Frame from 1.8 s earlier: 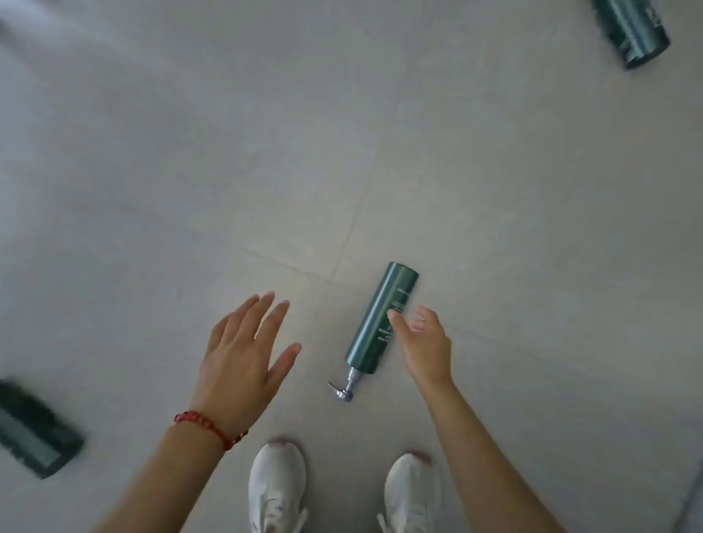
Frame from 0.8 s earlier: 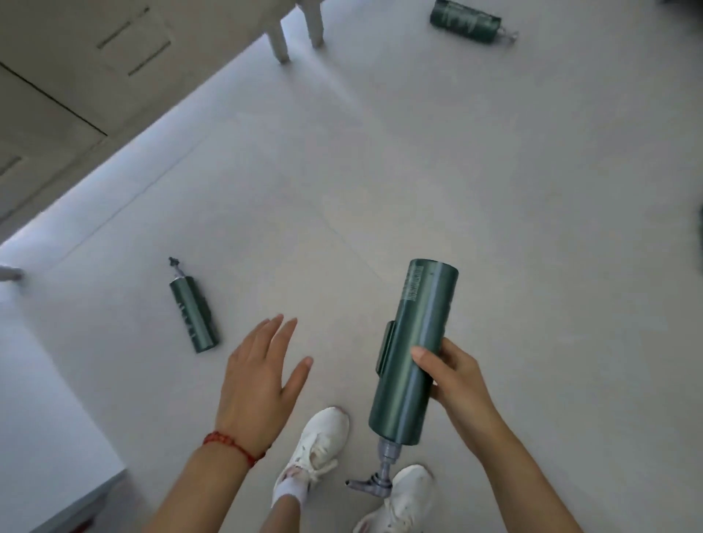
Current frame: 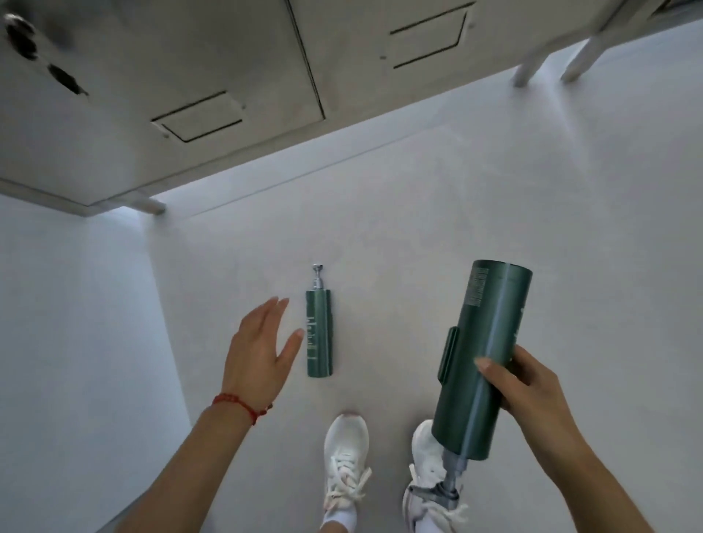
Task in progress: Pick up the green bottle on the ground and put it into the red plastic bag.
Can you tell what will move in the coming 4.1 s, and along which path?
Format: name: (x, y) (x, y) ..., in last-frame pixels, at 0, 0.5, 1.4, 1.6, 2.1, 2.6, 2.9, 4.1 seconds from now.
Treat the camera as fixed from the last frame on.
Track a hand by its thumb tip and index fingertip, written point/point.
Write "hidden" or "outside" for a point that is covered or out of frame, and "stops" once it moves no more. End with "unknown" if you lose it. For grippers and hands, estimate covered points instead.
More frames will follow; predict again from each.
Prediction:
green pump bottle: (483, 359) (408, 328) (479, 338) outside hidden hidden hidden hidden
green pump bottle: (319, 333) (319, 332) (340, 325) (385, 294) hidden hidden hidden hidden
left hand: (301, 329)/(284, 302) (325, 339)/(313, 331) (349, 336)/(347, 317) (419, 320)/(401, 283) unknown
right hand: (471, 359)/(474, 340) (413, 331)/(411, 321) (467, 336)/(464, 317) (655, 348)/(605, 312) unknown

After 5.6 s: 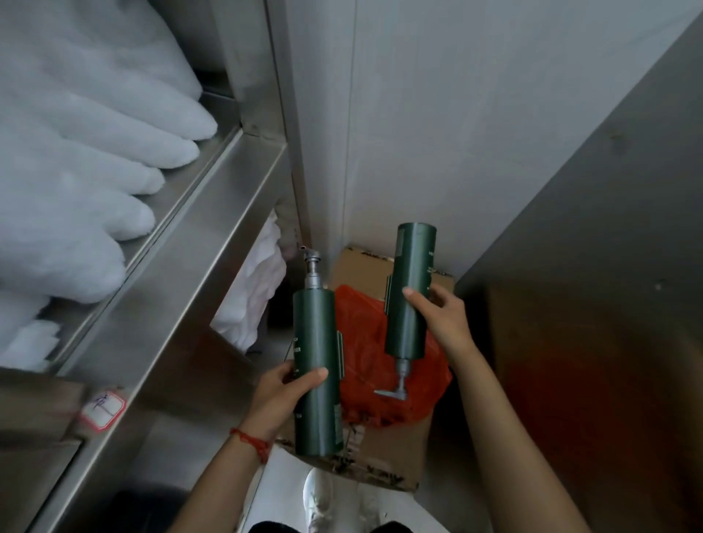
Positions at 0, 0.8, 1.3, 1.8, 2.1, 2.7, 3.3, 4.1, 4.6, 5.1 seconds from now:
green pump bottle: (410, 291) (378, 351) (374, 359) (368, 350) stops
green pump bottle: (317, 371) (305, 361) (310, 371) (354, 366) (399, 368) (383, 384) (365, 364) (355, 379) stops
left hand: (325, 372)/(324, 363) (313, 362)/(311, 356) (318, 373)/(316, 365) (364, 369)/(360, 356) (410, 365)/(407, 364) (395, 372)/(386, 379) (380, 356)/(367, 366) (357, 380)/(354, 386) (365, 386)/(360, 358) (368, 434)/(352, 398)
right hand: (402, 291)/(408, 281) (365, 358)/(375, 342) (360, 357)/(372, 346) (395, 341)/(398, 334) (448, 348)/(448, 341) (444, 371)/(455, 355) (438, 369)/(446, 353) (427, 373)/(433, 355) (413, 395)/(427, 371) (431, 459)/(453, 423)

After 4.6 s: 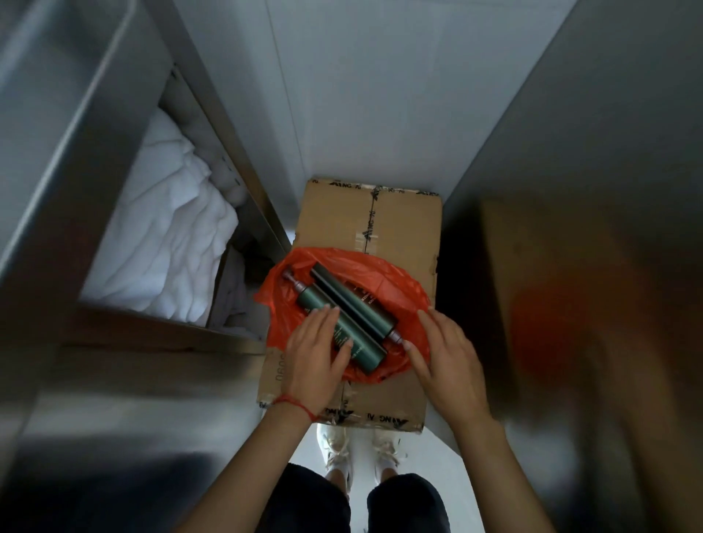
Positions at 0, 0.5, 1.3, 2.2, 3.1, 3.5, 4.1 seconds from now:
left hand: (347, 339)/(337, 308) (348, 404)/(328, 360) outside outside outside outside outside
right hand: (404, 340)/(419, 309) (432, 416)/(454, 369) outside outside outside outside outside

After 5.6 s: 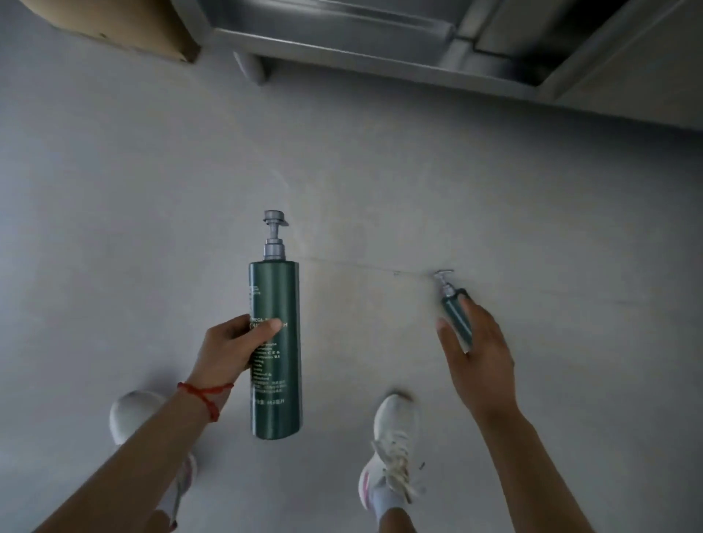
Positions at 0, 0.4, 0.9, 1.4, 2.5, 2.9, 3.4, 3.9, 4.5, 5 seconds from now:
green pump bottle: (275, 349) (405, 355) (397, 348) hidden hidden hidden hidden hidden hidden hidden
green pump bottle: (464, 319) (464, 319) (469, 343) outside hidden hidden hidden hidden hidden hidden
left hand: (280, 323)/(282, 328) (400, 336)/(401, 341) (395, 332)/(392, 336) (420, 423)/(419, 392) unknown
right hand: (439, 322)/(459, 296) (478, 324)/(493, 306) (458, 318)/(462, 318) outside unknown

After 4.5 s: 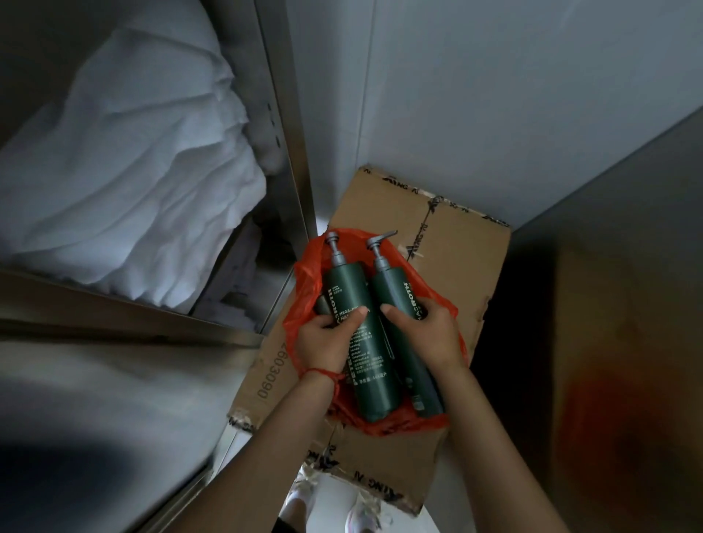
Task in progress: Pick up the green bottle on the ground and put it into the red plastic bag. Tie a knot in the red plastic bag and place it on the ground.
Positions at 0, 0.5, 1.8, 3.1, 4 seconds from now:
green pump bottle: (361, 341) (373, 338) (365, 348) (366, 357) (366, 357)
green pump bottle: (409, 342) (420, 335) (407, 353) (366, 363) (433, 406)
left hand: (364, 308)/(354, 326) (378, 306)/(350, 314) (354, 332)/(333, 322) (318, 333)/(321, 329) (311, 318)/(311, 309)
right hand: (384, 304)/(399, 298) (389, 305)/(408, 290) (385, 314)/(404, 296) (356, 317)/(385, 293) (447, 336)/(455, 325)

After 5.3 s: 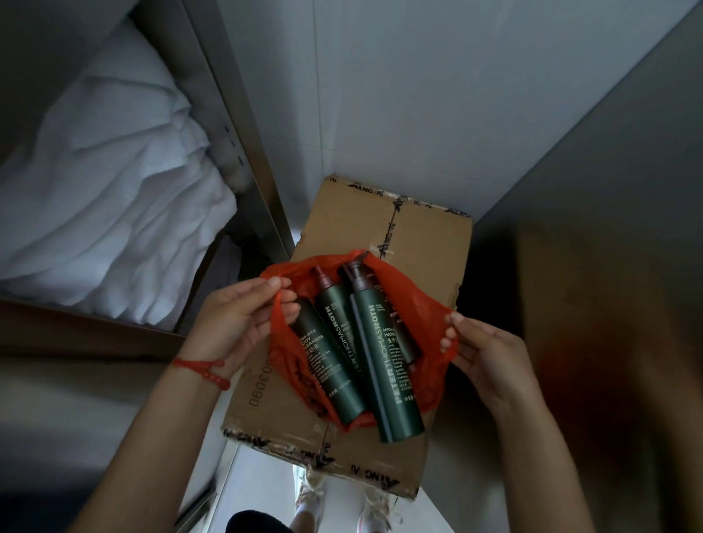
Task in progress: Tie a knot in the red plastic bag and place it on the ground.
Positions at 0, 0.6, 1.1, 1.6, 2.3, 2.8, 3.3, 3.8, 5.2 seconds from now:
green pump bottle: (400, 330) (400, 330) (402, 355) (399, 371) (397, 371) (323, 346) hidden hidden hidden
green pump bottle: (328, 360) (328, 360) (322, 395) (310, 390) (299, 406) (312, 431) hidden hidden hidden
green pump bottle: (344, 330) (344, 330) (335, 355) (321, 362) (319, 375) hidden hidden hidden hidden
green pump bottle: (387, 364) (387, 364) (384, 428) (361, 499) (367, 508) hidden hidden hidden (346, 369)
red plastic bag: (362, 339) (362, 342) (365, 361) (373, 370) (377, 375) (374, 383) (374, 384) (359, 376) (343, 374)
left hand: (279, 280)/(290, 283) (288, 323)/(298, 329) (281, 353)/(290, 353) (254, 255)/(265, 255) (265, 317)/(277, 319) (208, 261)/(221, 260) (214, 233)/(226, 233) (245, 287)/(253, 269) (347, 257)/(350, 261)
right hand: (449, 314)/(443, 317) (448, 347)/(439, 346) (465, 373)/(456, 373) (524, 298)/(501, 292) (517, 327)/(502, 321) (560, 309)/(545, 299) (574, 295)/(567, 287) (518, 318)/(516, 293) (378, 287)/(365, 280)

